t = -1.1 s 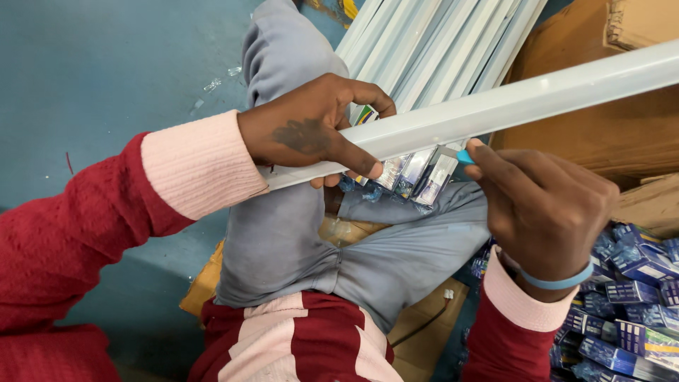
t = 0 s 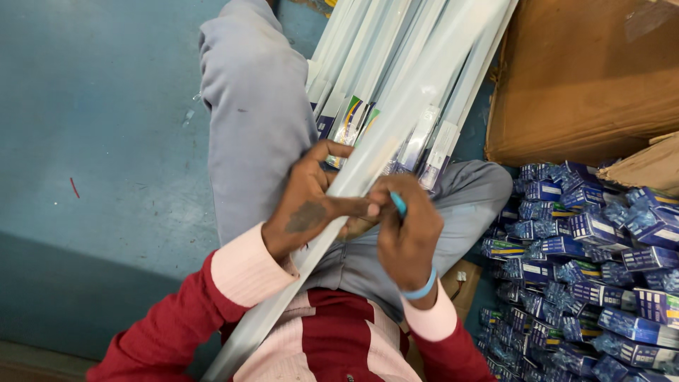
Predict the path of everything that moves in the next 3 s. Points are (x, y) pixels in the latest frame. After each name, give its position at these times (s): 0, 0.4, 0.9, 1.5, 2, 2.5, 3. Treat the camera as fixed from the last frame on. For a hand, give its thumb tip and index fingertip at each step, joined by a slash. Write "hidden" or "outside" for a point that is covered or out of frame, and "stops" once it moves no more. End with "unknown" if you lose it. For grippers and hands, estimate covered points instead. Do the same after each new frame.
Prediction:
white tube light in plastic sleeve: (390, 127) (383, 98) (403, 65) (434, 35) (420, 25) (402, 51) (402, 51)
small blue cutter: (398, 203) (432, 216) (413, 131) (413, 86) (366, 110) (381, 96) (484, 202)
left hand: (372, 206)/(354, 158) (373, 155)/(353, 110) (445, 23)/outside (378, 187)/(359, 149) (368, 181)/(329, 144) (372, 179)/(337, 137) outside
right hand: (392, 190)/(390, 183) (399, 205)/(407, 185) (368, 124)/(394, 93) (391, 85)/(422, 72) (359, 114)/(386, 102) (374, 107)/(375, 115) (472, 201)/(487, 189)

